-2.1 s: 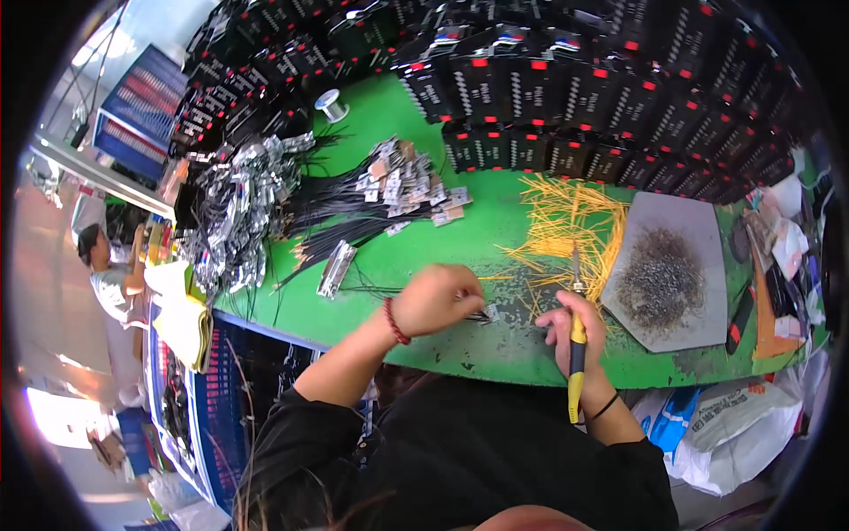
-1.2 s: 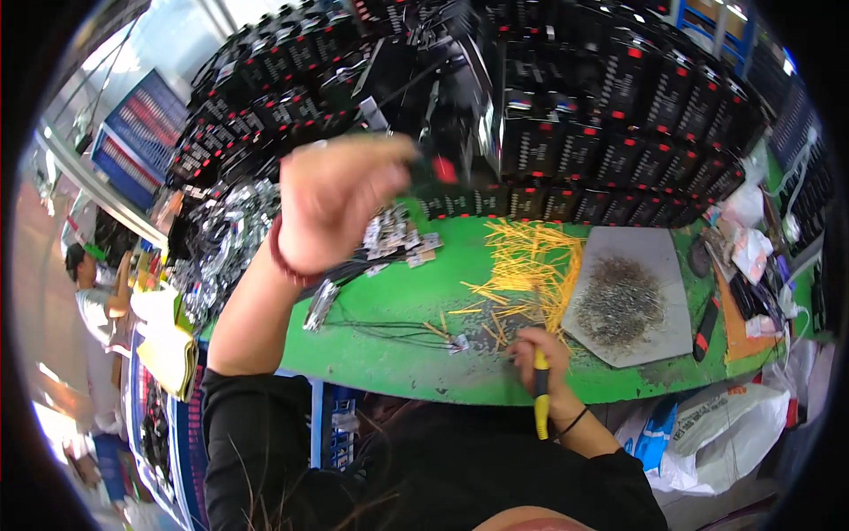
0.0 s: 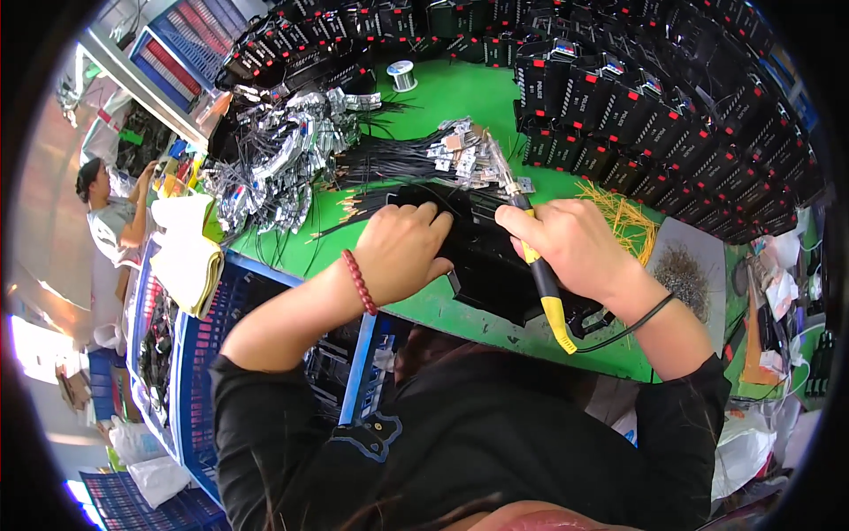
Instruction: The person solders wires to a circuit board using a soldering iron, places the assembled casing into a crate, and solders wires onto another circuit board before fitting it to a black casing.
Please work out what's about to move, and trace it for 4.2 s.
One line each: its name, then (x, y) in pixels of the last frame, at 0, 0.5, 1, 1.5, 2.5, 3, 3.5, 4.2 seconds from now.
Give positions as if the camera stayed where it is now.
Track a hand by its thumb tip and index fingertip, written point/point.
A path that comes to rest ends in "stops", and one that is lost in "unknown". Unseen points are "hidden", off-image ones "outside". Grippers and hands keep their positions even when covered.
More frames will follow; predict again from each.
yellow and black soldering iron: (533, 255) (550, 242) (540, 205) (599, 260) (574, 303) (582, 315) stops
black plastic toy car casing: (494, 259) (497, 267) (493, 220) (508, 225) stops
left hand: (440, 271)/(443, 225) (456, 253)/(458, 222) (496, 259)/(508, 233) (534, 270)/(528, 271) (530, 291)/(531, 287) (531, 288)/(531, 285) stops
right hand: (525, 242)/(512, 225) (530, 230)/(521, 211) (535, 188)/(516, 185) (567, 245)/(573, 225) (546, 287)/(558, 266) (552, 295)/(566, 278) stops

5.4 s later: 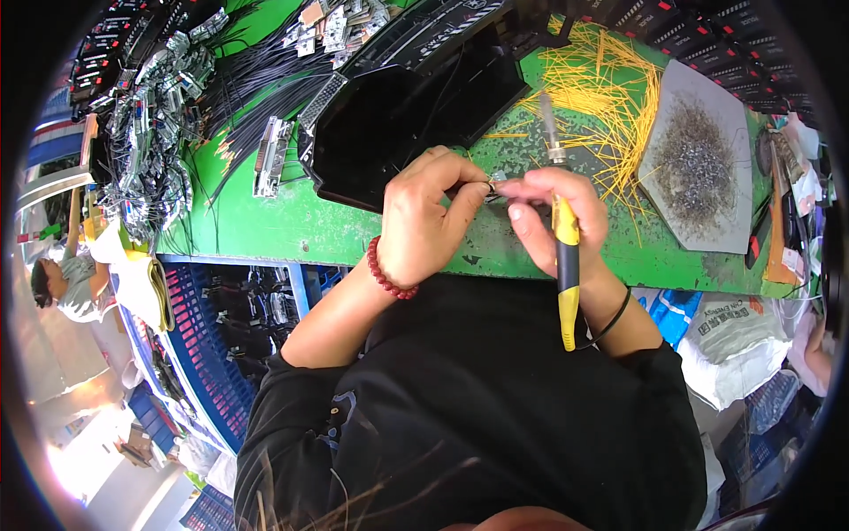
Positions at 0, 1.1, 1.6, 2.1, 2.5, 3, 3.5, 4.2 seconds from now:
yellow and black soldering iron: (565, 226) (549, 204) (569, 208) (551, 204) (536, 210) (540, 214) (673, 235) (738, 282)
right hand: (510, 204)/(523, 172) (499, 186)/(512, 155) (516, 183)/(532, 157) (525, 186)/(517, 158) (521, 207)/(507, 181) (521, 202)/(511, 172) (658, 219)/(653, 169) (734, 244)/(736, 245)

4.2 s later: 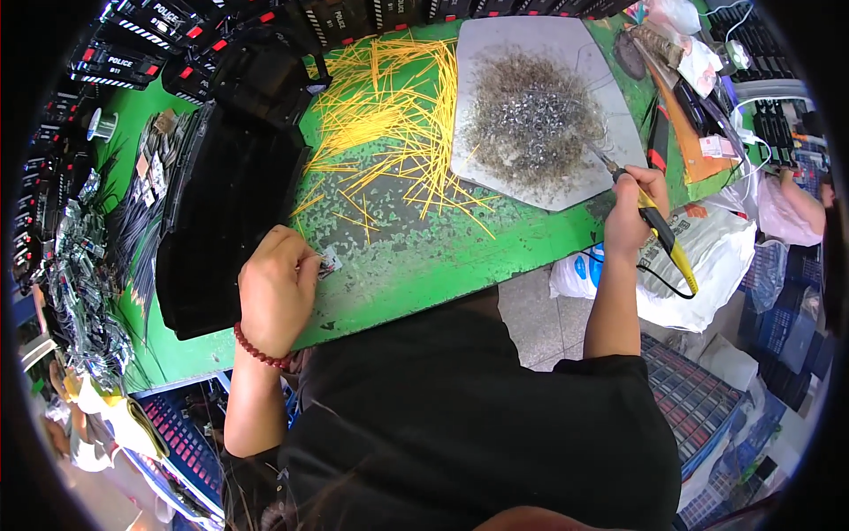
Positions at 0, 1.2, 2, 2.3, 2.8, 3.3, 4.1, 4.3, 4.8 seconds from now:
yellow and black soldering iron: (647, 210) (448, 272) (435, 268) (436, 266) (428, 266) (431, 267) (396, 279) (406, 272) (461, 248)
left hand: (309, 259)/(304, 258) (318, 253)/(313, 253) (320, 250)/(313, 254) (319, 248)/(312, 254) (318, 246)/(312, 253) (318, 245)/(312, 252) (321, 249)/(315, 254) stops
right hand: (624, 173)/(627, 172) (416, 271)/(423, 250) (398, 270)/(404, 249) (400, 268)/(409, 246) (392, 268)/(397, 248) (395, 270)/(402, 243) (372, 274)/(353, 268) (359, 269)/(350, 224) (421, 244)/(426, 213)

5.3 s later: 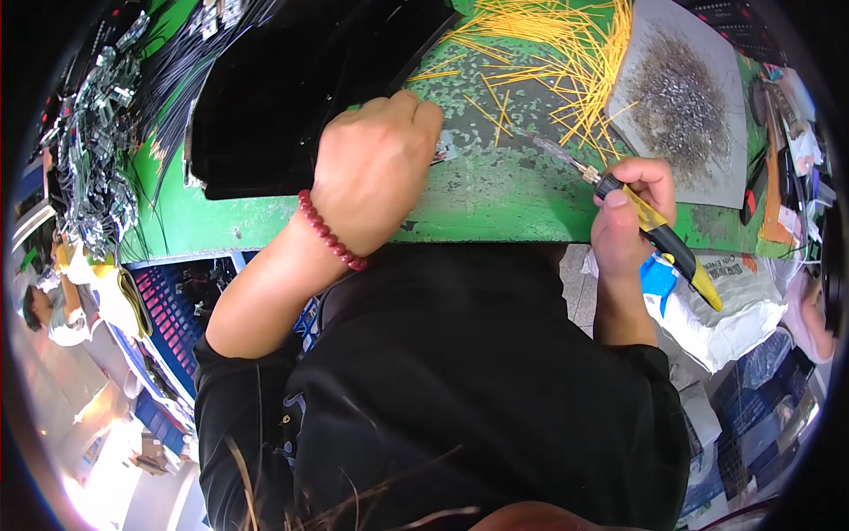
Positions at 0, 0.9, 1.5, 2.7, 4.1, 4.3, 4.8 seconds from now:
yellow and black soldering iron: (639, 212) (733, 256) (735, 255) (570, 191) (575, 191) (581, 194) (591, 198)
right hand: (607, 191)/(620, 173) (730, 214)/(734, 220) (732, 218)/(736, 223) (523, 183)/(547, 160) (526, 181)/(551, 158) (534, 184)/(560, 162) (545, 190)/(574, 162)

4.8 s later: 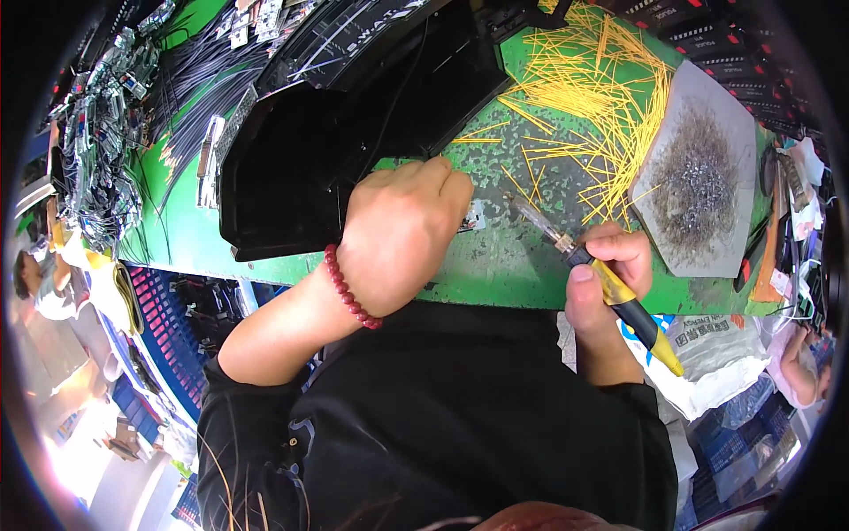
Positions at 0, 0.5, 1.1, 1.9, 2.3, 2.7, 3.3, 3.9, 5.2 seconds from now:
yellow and black soldering iron: (606, 283) (601, 276) (587, 264) (585, 266) (573, 267) (573, 262) (530, 239) (515, 240) (518, 246)
right hand: (566, 271)/(596, 245) (560, 265)/(588, 242) (544, 246)/(573, 218) (541, 246)/(564, 216) (523, 255)/(539, 212) (525, 230)/(527, 203) (493, 214)/(492, 185) (489, 219)/(479, 191) (483, 216)/(479, 184)

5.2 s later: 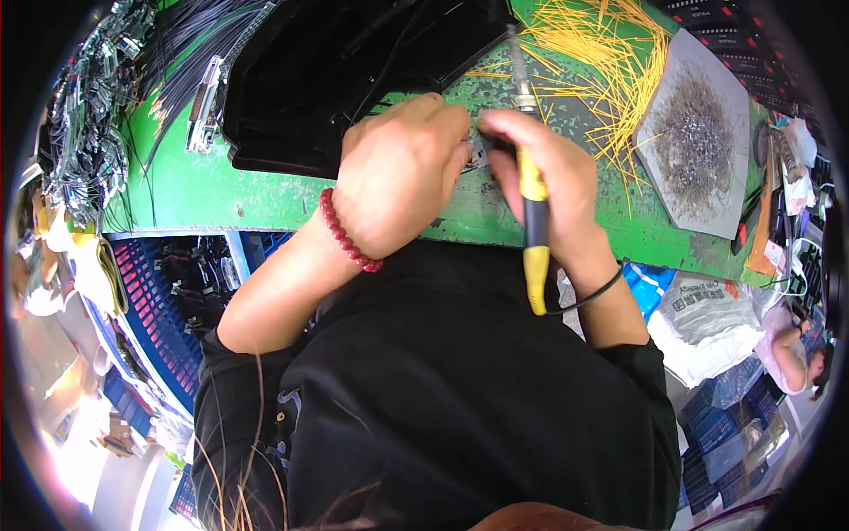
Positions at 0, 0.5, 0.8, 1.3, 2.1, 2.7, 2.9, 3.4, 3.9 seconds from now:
yellow and black soldering iron: (531, 179) (602, 217) (593, 213) (607, 199) (574, 197) (626, 202) (629, 230) (595, 216) (591, 215)
left hand: (459, 145)/(453, 140) (458, 146)/(452, 141) (457, 147)/(452, 142) (458, 144)/(455, 139) (459, 152)/(453, 144) (476, 131)/(473, 126) (479, 122)/(469, 122) stops
right hand: (493, 152)/(493, 112) (561, 198)/(573, 175) (550, 196)/(566, 178) (575, 178)/(589, 149) (520, 167)/(530, 127) (597, 177)/(604, 126) (604, 212)/(601, 166) (552, 192)/(574, 175) (548, 192)/(573, 173)

